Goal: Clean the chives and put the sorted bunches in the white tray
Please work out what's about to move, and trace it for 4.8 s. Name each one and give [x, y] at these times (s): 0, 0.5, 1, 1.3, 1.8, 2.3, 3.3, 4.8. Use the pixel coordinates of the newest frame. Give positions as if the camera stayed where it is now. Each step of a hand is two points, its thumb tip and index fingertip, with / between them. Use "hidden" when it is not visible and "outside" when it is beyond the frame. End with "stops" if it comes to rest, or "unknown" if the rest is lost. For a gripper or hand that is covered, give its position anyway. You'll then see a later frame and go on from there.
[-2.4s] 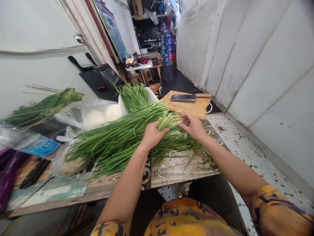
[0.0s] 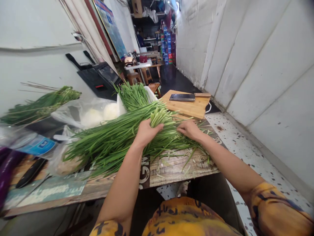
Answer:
left hand: [164, 125]/[162, 124] [165, 126]/[164, 122] [168, 129]/[166, 124] [168, 129]/[168, 125] [167, 129]/[167, 125] [167, 129]/[168, 125] [167, 128]/[167, 125] [164, 127]/[165, 127]
right hand: [177, 126]/[180, 131] [175, 121]/[177, 126] [175, 120]/[178, 126] [172, 130]/[172, 132] [178, 125]/[174, 117] [177, 118]/[176, 123] [184, 110]/[185, 123] [181, 115]/[186, 122]

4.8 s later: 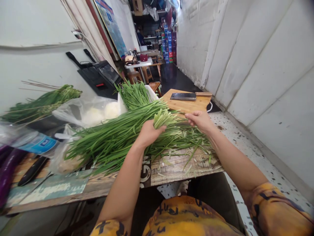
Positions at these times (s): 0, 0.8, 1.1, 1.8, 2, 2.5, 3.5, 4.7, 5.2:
right hand: [182, 115]/[187, 121] [172, 125]/[176, 130] [170, 131]/[173, 133] [172, 129]/[173, 128] [177, 121]/[179, 123] [180, 132]/[179, 134] [174, 129]/[177, 132] [178, 118]/[181, 124] [182, 113]/[187, 122]

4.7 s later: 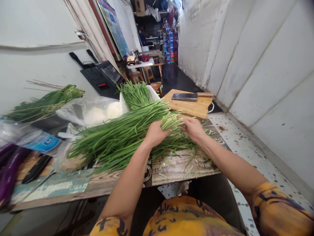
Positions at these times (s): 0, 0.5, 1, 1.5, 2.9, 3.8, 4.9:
left hand: [172, 130]/[172, 126] [171, 130]/[170, 126] [171, 129]/[171, 125] [171, 129]/[172, 126] [169, 125]/[166, 121] [170, 129]/[170, 127] [171, 129]/[170, 129]
right hand: [179, 118]/[182, 124] [184, 114]/[188, 123] [179, 129]/[177, 129] [177, 126]/[178, 129] [177, 131]/[176, 134] [179, 124]/[177, 125] [179, 120]/[179, 122]

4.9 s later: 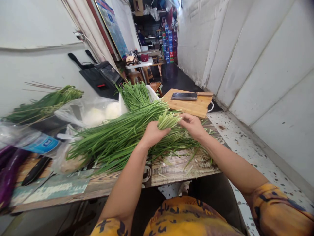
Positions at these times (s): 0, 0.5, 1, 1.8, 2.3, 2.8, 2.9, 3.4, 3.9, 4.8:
thick bunch of chives: [135, 140] [135, 139] [136, 139] [133, 138] [133, 138] [134, 138] [133, 138] [134, 139] [138, 135] [86, 94]
left hand: [170, 129]/[169, 129] [170, 129]/[169, 128] [171, 127]/[168, 129] [169, 127]/[166, 127] [169, 127]/[166, 126] [170, 129]/[169, 128] [169, 128]/[167, 130] [170, 128]/[169, 127] [162, 120]/[159, 116] [25, 1]/outside
right hand: [178, 120]/[179, 121] [175, 122]/[177, 127] [176, 123]/[176, 128] [177, 133]/[177, 135] [176, 135]/[175, 134] [177, 122]/[175, 123] [181, 116]/[177, 118] [184, 113]/[180, 117] [158, 148]/[155, 131] [159, 154]/[153, 143]

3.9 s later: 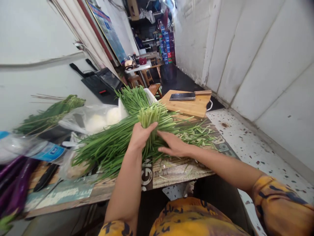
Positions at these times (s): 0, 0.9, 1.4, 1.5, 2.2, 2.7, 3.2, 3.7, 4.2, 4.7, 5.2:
thick bunch of chives: [137, 139] [85, 104] [69, 46] [80, 55] [131, 99] stops
left hand: [159, 122]/[156, 119] [19, 26]/[8, 21] [108, 47]/[108, 43] [124, 68]/[128, 66] [143, 109]/[148, 110] [130, 104]/[136, 95] [169, 150]/[169, 144] [161, 127]/[163, 126] [170, 131]/[170, 131] [170, 132]/[167, 133] [169, 131]/[167, 133]
right hand: [157, 151]/[154, 134] [160, 156]/[154, 145] [160, 159]/[154, 146] [159, 159]/[154, 146] [158, 160]/[153, 146] [161, 137]/[157, 134] [180, 134]/[178, 135] [175, 126]/[174, 125] [168, 129]/[172, 132] [174, 119]/[178, 122] [171, 121]/[178, 125]

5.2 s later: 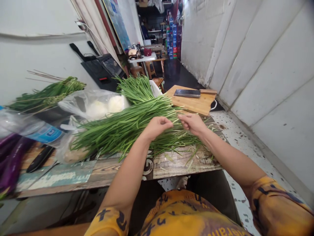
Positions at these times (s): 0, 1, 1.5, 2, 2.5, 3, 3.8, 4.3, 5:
thin bunch of chives: [139, 128] [131, 126] [142, 129] [144, 129] [147, 126] [149, 128] [147, 130] [143, 131] [138, 130]
left hand: [174, 125]/[171, 126] [166, 121]/[164, 122] [172, 129]/[170, 127] [172, 129]/[174, 127] [176, 128]/[174, 132] [176, 128]/[174, 131] [173, 124]/[174, 124] [170, 123]/[171, 124] [167, 120]/[166, 120]
right hand: [177, 115]/[183, 120] [174, 126]/[175, 128] [175, 126]/[178, 128] [177, 126]/[179, 128] [175, 124]/[181, 128] [177, 119]/[182, 125] [175, 123]/[176, 128] [188, 110]/[194, 118] [181, 120]/[181, 122]

